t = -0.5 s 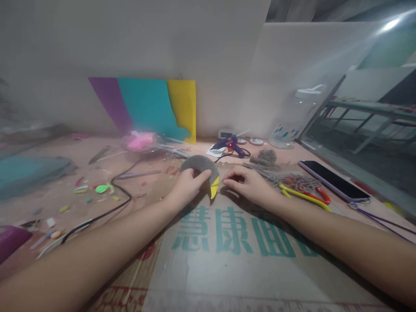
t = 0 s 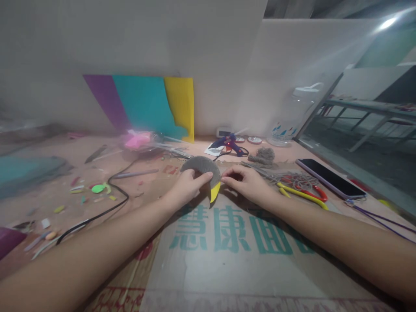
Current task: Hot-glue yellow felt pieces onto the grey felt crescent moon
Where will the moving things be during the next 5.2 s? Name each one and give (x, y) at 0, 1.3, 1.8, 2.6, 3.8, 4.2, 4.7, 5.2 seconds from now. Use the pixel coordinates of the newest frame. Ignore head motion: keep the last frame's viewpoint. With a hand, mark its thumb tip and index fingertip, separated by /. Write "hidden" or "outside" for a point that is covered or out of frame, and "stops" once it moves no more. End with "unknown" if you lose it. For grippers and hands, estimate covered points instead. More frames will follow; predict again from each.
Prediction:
grey felt crescent moon: (205, 166) (211, 161) (211, 162) (217, 160) (215, 165) stops
yellow felt piece: (214, 192) (219, 187) (217, 188) (223, 180) (206, 190) stops
left hand: (213, 173)/(208, 183) (221, 182)/(213, 187) (214, 170)/(207, 180) (212, 172)/(205, 177) (211, 168)/(203, 182) (215, 173)/(208, 184) stops
right hand: (222, 179)/(221, 180) (223, 174)/(225, 179) (223, 174)/(224, 181) (228, 166)/(225, 172) (220, 182)/(223, 190) (222, 178)/(224, 187) (222, 179)/(222, 181) (220, 179)/(223, 185)

